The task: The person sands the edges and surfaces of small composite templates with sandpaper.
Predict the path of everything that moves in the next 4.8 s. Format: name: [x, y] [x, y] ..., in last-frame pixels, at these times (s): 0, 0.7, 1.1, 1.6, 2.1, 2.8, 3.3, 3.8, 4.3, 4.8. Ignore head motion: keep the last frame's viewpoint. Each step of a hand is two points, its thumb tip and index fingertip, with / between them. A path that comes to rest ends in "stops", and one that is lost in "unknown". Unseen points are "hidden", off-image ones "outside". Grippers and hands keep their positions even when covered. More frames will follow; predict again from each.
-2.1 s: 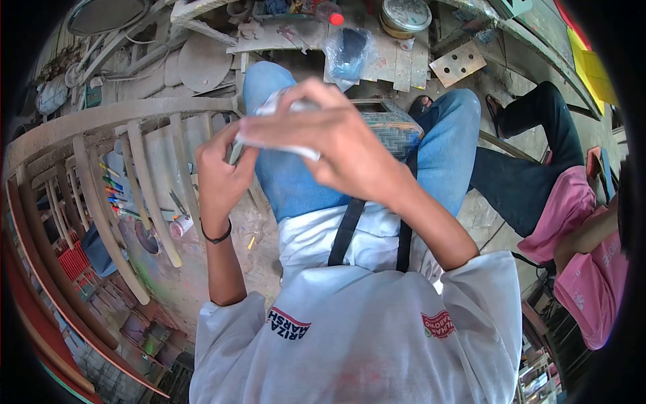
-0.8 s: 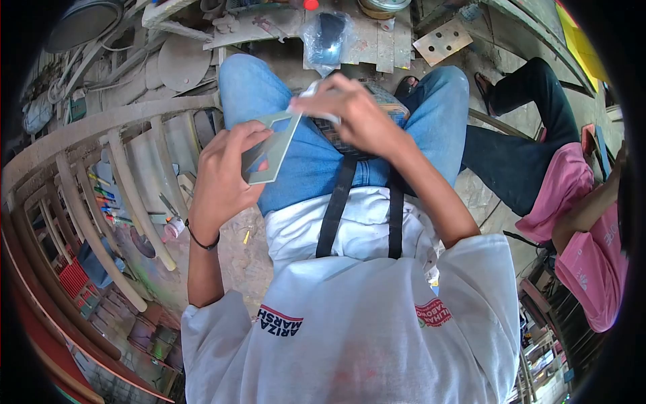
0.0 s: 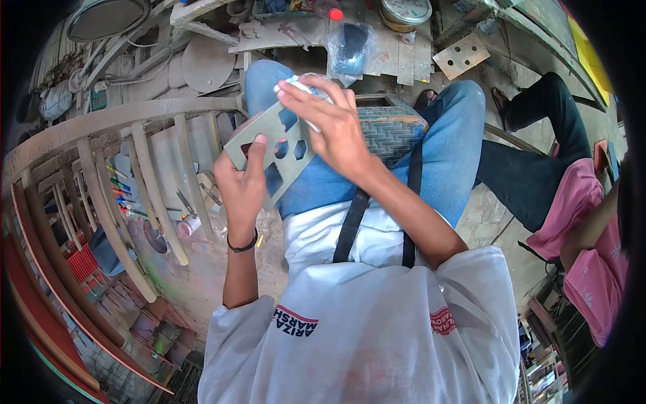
grey-green template with shape cutouts: [275, 149] [290, 126] [322, 133] [283, 134] [258, 127] [248, 134] [253, 128] [254, 130] [248, 125] [253, 130]
folded white sandpaper: [305, 103] [353, 94] [353, 86] [322, 81] [283, 105] [260, 127] [283, 109] [282, 106] [260, 135] [295, 93]
left hand: [261, 136]/[260, 120] [238, 124]/[251, 118] [280, 128]/[284, 135] [255, 120]/[278, 115] [251, 123]/[254, 103] [244, 124]/[251, 118] [236, 122]/[244, 113] [242, 127]/[249, 117] [240, 126]/[249, 120] [232, 126]/[246, 136]
right hand: [312, 124]/[274, 100] [327, 96]/[318, 86] [340, 101]/[338, 91] [313, 104]/[295, 85] [283, 117]/[255, 91] [273, 131]/[242, 106] [285, 115]/[259, 95] [288, 105]/[256, 84] [267, 137]/[240, 114] [295, 104]/[270, 80]

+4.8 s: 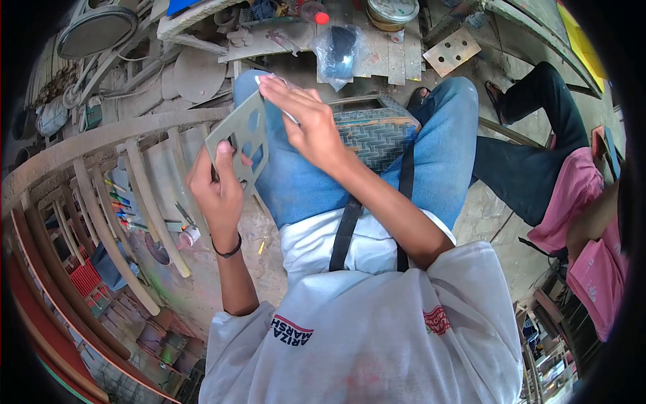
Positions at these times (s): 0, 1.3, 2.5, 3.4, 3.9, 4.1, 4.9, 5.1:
grey-green template with shape cutouts: [240, 143] [263, 160] [257, 159] [244, 149] [245, 142] [250, 121] [231, 141] [237, 140]
folded white sandpaper: [280, 103] [300, 145] [297, 148] [294, 123] [285, 116] [244, 169] [247, 133] [265, 125]
left hand: [219, 141]/[234, 150] [262, 180]/[262, 150] [261, 170]/[257, 152] [242, 152]/[241, 132] [240, 144]/[238, 133] [243, 149]/[242, 139] [230, 132]/[234, 123] [230, 128]/[236, 123]
right hand: [281, 114]/[254, 92] [318, 148]/[278, 142] [310, 149]/[273, 145] [306, 129]/[267, 106] [289, 118]/[254, 100] [259, 155]/[218, 142] [262, 135]/[229, 118] [266, 128]/[236, 112]

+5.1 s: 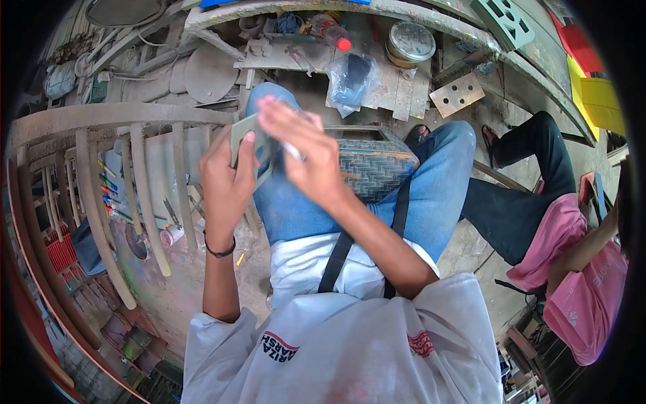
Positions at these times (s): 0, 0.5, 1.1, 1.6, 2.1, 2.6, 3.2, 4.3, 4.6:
grey-green template with shape cutouts: [253, 148] [253, 152] [277, 159] [276, 140] [285, 139] [283, 138] [305, 128] [322, 161] [323, 155]
folded white sandpaper: [284, 139] [274, 145] [324, 149] [323, 149] [322, 124] [318, 122] [339, 119] [364, 153] [376, 158]
left hand: [250, 135]/[255, 132] [248, 137]/[253, 133] [290, 159]/[283, 148] [287, 141]/[282, 138] [289, 123]/[269, 136] [294, 121]/[270, 138] [309, 129]/[289, 138] [320, 168]/[314, 158] [318, 170]/[312, 157]
right hand: [283, 142]/[260, 121] [283, 143]/[259, 114] [342, 153]/[296, 144] [332, 149]/[285, 132] [322, 125]/[290, 103] [330, 108]/[298, 83] [361, 132]/[316, 113] [379, 162]/[338, 156] [382, 167]/[337, 161]

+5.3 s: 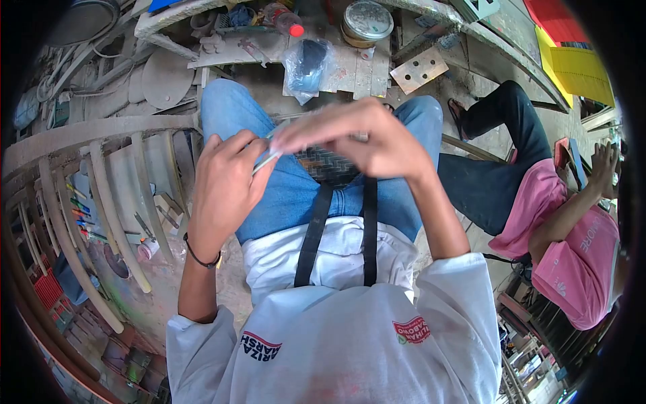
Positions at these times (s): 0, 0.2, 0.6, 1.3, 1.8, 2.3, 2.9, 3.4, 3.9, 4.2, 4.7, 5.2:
grey-green template with shape cutouts: [270, 155] [264, 150] [245, 134] [227, 137] [213, 146] [207, 141] [210, 147] [203, 153] [223, 171] [247, 163] [234, 160] [225, 166]
folded white sandpaper: [321, 140] [320, 129] [291, 129] [259, 120] [248, 126] [210, 159] [249, 112] [217, 136] [263, 165] [297, 130] [296, 131] [289, 124]
left hand: [270, 159]/[263, 150] [265, 154]/[260, 145] [247, 129]/[236, 135] [233, 121]/[224, 134] [206, 134]/[210, 132] [199, 135]/[203, 133] [194, 130]/[200, 135] [194, 129]/[199, 132] [234, 167]/[230, 152] [244, 168]/[243, 153] [230, 166]/[229, 155] [195, 164]/[185, 146]
right hand: [341, 146]/[292, 151] [336, 138]/[291, 135] [290, 139]/[254, 126] [256, 130]/[227, 105] [256, 136]/[232, 106] [230, 161]/[192, 128] [263, 124]/[242, 88] [238, 138]/[207, 107] [289, 163]/[234, 150] [318, 142]/[274, 126] [307, 144]/[270, 121] [274, 136]/[261, 113]

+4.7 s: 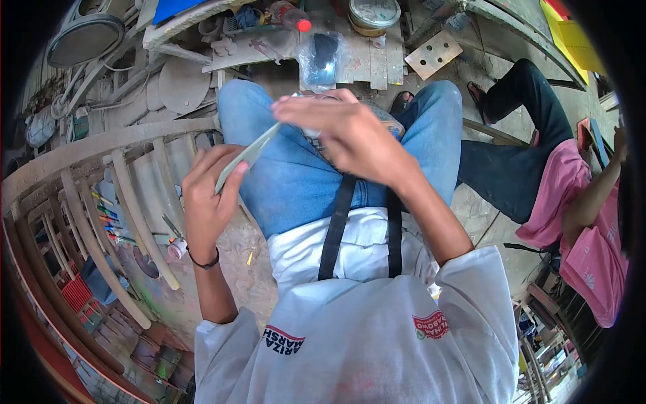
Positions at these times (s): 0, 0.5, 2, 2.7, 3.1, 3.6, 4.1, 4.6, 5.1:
grey-green template with shape cutouts: [249, 156] [240, 162] [219, 149] [221, 156] [221, 156] [223, 158] [224, 159] [235, 151] [245, 160]
folded white sandpaper: [308, 123] [301, 117] [235, 163] [244, 126] [228, 150] [243, 121] [245, 132] [292, 100] [281, 126]
left hand: [246, 162]/[244, 152] [212, 162]/[200, 146] [211, 158]/[215, 134] [209, 151]/[211, 133] [212, 152]/[218, 140] [207, 155]/[212, 146] [208, 156]/[217, 149] [212, 166]/[219, 141] [241, 183]/[248, 151]
right hand: [320, 135]/[281, 115] [288, 129]/[273, 109] [253, 163]/[217, 144] [260, 144]/[223, 123] [251, 152]/[213, 126] [259, 137]/[225, 117] [269, 141]/[233, 120] [294, 113]/[278, 86] [300, 133]/[266, 121]

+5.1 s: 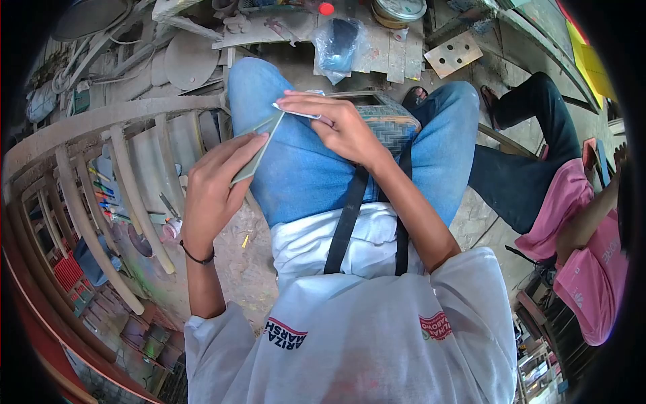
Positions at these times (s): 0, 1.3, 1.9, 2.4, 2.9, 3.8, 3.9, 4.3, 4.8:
grey-green template with shape cutouts: [258, 144] [254, 138] [250, 155] [256, 150] [240, 137] [233, 121] [225, 130] stops
folded white sandpaper: [299, 110] [282, 166] [288, 138] [295, 119] [294, 104] [230, 160] [248, 139] [253, 127] [249, 128]
left hand: [251, 168]/[264, 134] [251, 162]/[250, 137] [251, 157]/[249, 132] [256, 155]/[256, 128] [224, 145]/[225, 124] [221, 137]/[225, 132] [222, 131]/[225, 125] [219, 127]/[222, 129] [226, 123]/[227, 122]
right hand: [318, 119]/[283, 103] [297, 156]/[257, 154] [312, 136]/[271, 126] [314, 130]/[276, 119] [320, 117]/[279, 86] [261, 150]/[212, 126] [270, 143]/[225, 122] [268, 141]/[225, 114] [272, 134]/[229, 102]

